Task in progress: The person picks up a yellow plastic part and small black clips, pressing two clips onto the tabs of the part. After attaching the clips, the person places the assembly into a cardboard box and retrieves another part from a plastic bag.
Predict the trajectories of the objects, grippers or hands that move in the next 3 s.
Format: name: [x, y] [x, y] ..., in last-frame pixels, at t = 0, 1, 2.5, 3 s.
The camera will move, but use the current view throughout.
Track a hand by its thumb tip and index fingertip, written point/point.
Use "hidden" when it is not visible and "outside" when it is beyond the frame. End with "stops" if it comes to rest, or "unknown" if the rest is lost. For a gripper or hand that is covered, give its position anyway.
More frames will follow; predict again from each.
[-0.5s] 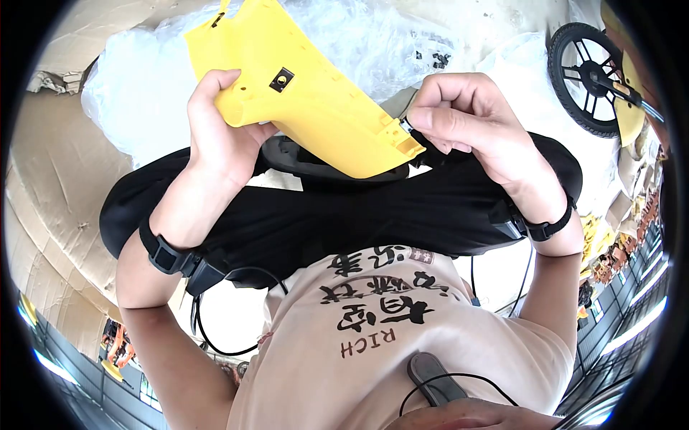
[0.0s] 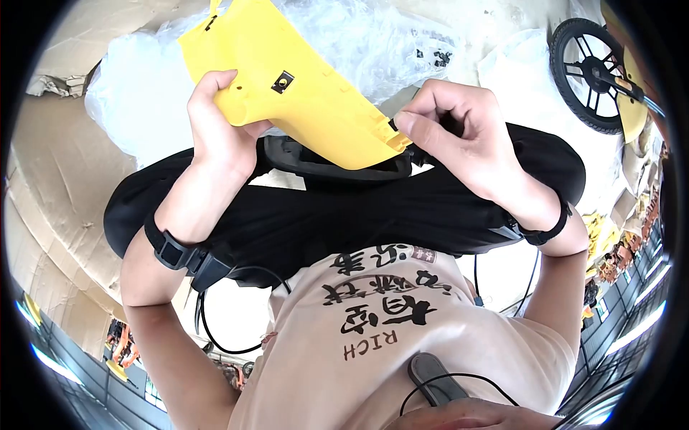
yellow plastic panel: [291, 88] [285, 66] hidden hidden
left hand: [230, 66]/[254, 59] [233, 61]/[251, 53] [31, 295]/[22, 263] unknown
right hand: [406, 115]/[408, 124] [393, 128]/[391, 132] [448, 26]/[420, 35] [430, 31]/[411, 40]

